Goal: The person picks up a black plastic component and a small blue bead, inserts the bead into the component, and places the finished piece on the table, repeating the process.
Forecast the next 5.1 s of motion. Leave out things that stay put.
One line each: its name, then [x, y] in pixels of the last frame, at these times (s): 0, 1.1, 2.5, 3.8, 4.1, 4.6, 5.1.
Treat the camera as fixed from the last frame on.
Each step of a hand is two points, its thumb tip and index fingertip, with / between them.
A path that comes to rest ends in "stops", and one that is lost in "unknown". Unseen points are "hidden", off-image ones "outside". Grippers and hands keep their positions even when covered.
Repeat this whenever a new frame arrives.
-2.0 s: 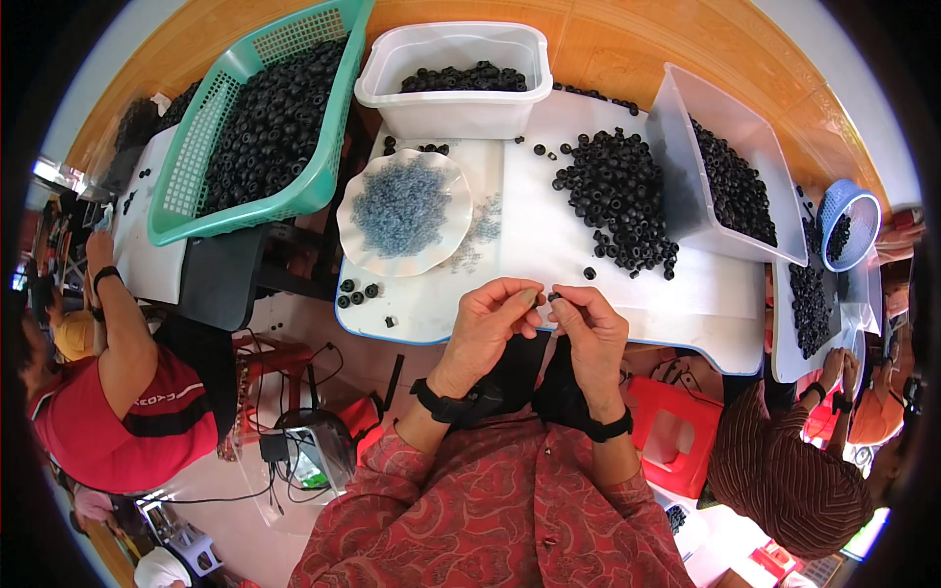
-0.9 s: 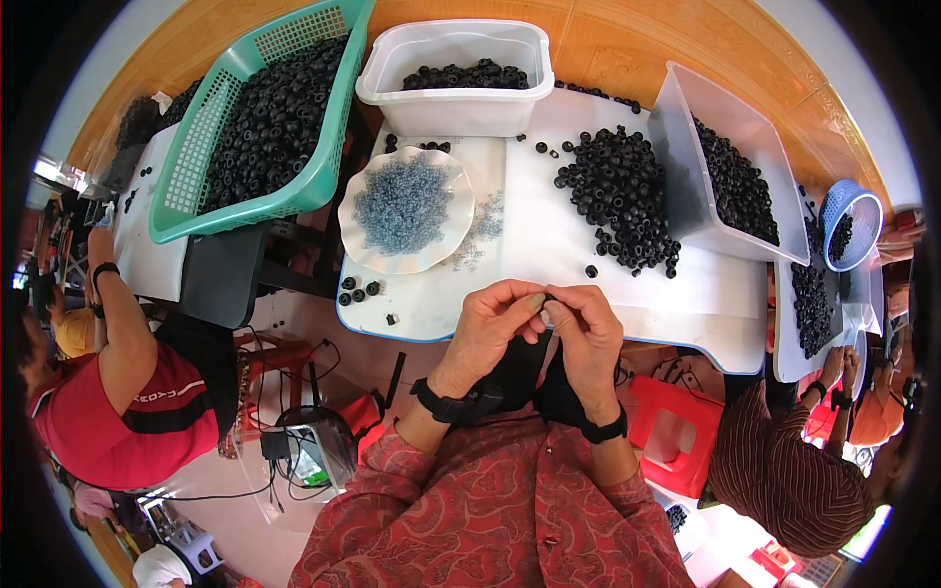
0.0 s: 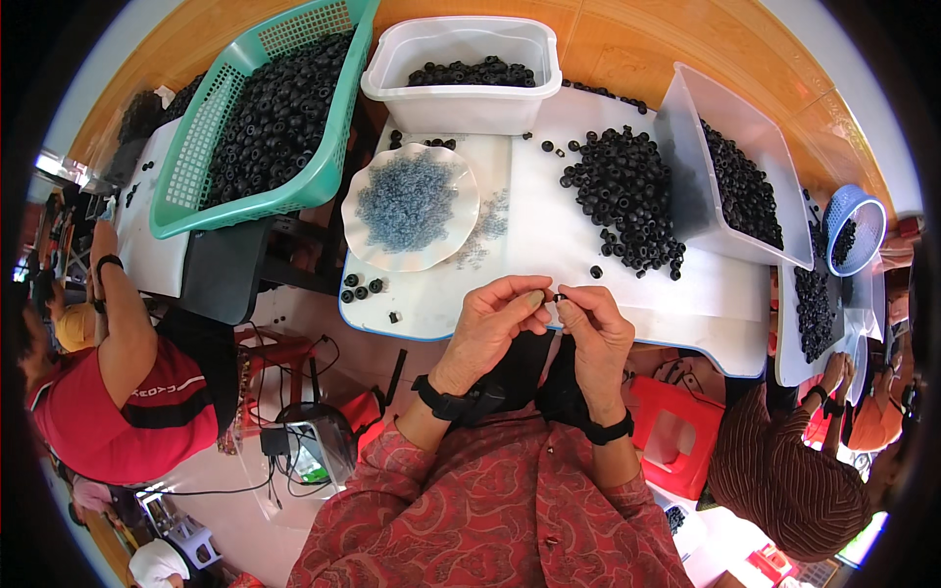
black plastic component: [559, 297] [549, 298] [542, 309] hidden hidden hidden hidden
left hand: [533, 295]/[546, 281] [531, 296]/[545, 285] [531, 308]/[541, 298] [532, 283]/[535, 276] [535, 286]/[541, 277] [538, 294]/[537, 286] [544, 320]/[542, 303]
right hand: [562, 306]/[561, 291] [555, 306]/[556, 290] [547, 319]/[550, 307] [548, 291]/[541, 283] [550, 292]/[541, 283] [568, 283]/[566, 261] [505, 295]/[505, 252]

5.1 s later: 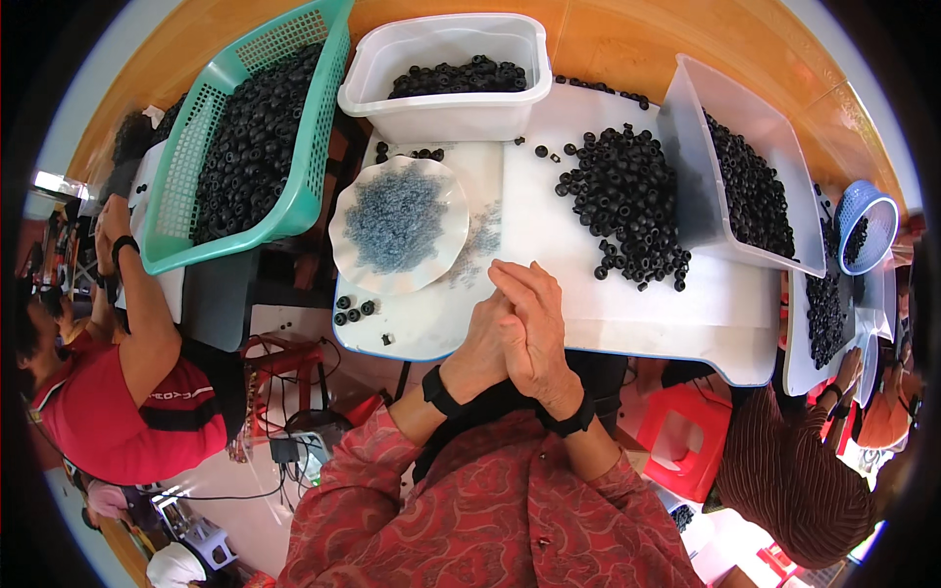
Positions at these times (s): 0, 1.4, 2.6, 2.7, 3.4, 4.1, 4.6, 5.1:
left hand: [542, 335]/[540, 318] [538, 326]/[540, 305] [526, 299]/[536, 289] [526, 300]/[536, 290] [541, 297]/[550, 289] [479, 216]/[477, 220] [457, 290]/[457, 270] [469, 298]/[476, 287]
right hand: [496, 320]/[496, 272] [503, 322]/[497, 301] [552, 307]/[552, 298] [552, 307]/[553, 298] [554, 315]/[555, 314] [548, 312]/[549, 307] stops

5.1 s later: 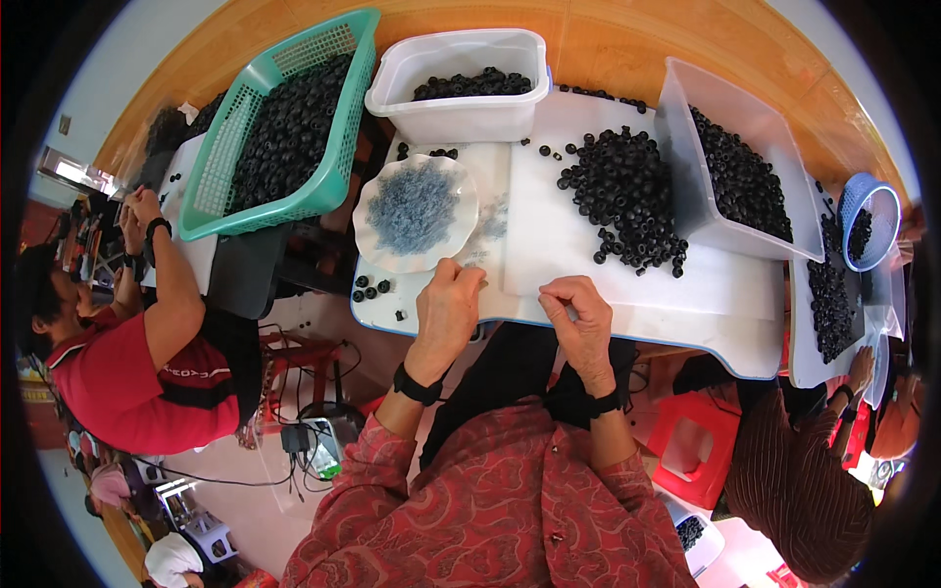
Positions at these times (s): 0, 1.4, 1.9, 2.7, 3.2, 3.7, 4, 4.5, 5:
left hand: [477, 283]/[483, 272] [530, 287]/[540, 285] [531, 285]/[536, 288] [522, 279]/[532, 287] [524, 285]/[533, 287] [490, 281]/[495, 283] [447, 287]/[441, 288] [470, 272]/[468, 264] [467, 272]/[462, 271]

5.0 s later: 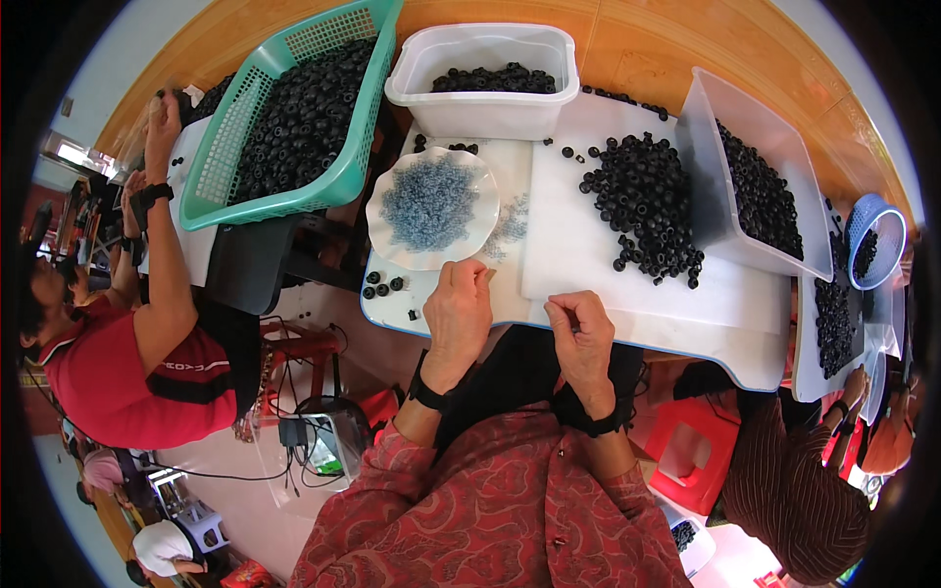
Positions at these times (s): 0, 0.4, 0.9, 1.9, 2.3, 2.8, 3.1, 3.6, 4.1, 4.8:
black plastic component: [619, 265] [619, 265] [619, 265] [619, 265] [619, 265] [619, 265] [619, 263] [584, 285] [561, 301] [559, 308]
small translucent blue bead: hidden [512, 292] [518, 299] [509, 297] [525, 299] [554, 300] [555, 298] [555, 287] [552, 297] hidden
left hand: [485, 273]/[479, 272] [500, 292]/[501, 291] [509, 299]/[508, 296] [502, 301]/[505, 295] [514, 303]/[519, 292] [545, 302]/[547, 299] [546, 301]/[548, 298] [548, 291]/[551, 291] [546, 296]/[549, 297] [544, 303]/[547, 299]
right hand: [552, 306]/[556, 303] [529, 293]/[523, 298] [528, 291]/[518, 312] [534, 292]/[525, 301] [540, 298]/[529, 305] [625, 275]/[632, 273] [617, 270]/[624, 270] [583, 296]/[590, 285] [566, 311]/[568, 297] [560, 319]/[567, 302]

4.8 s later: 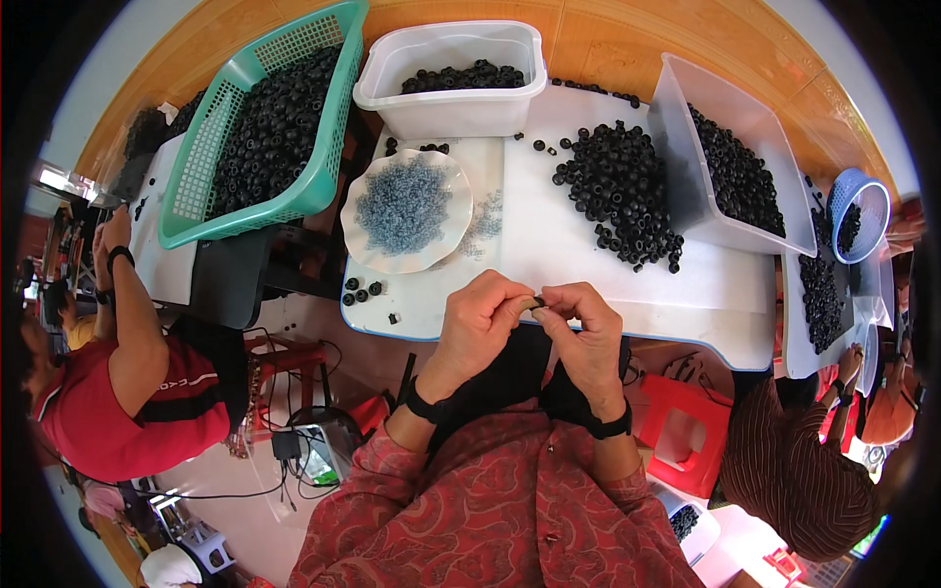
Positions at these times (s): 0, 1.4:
right hand: [541, 312]/[547, 295] [620, 266]/[623, 259]

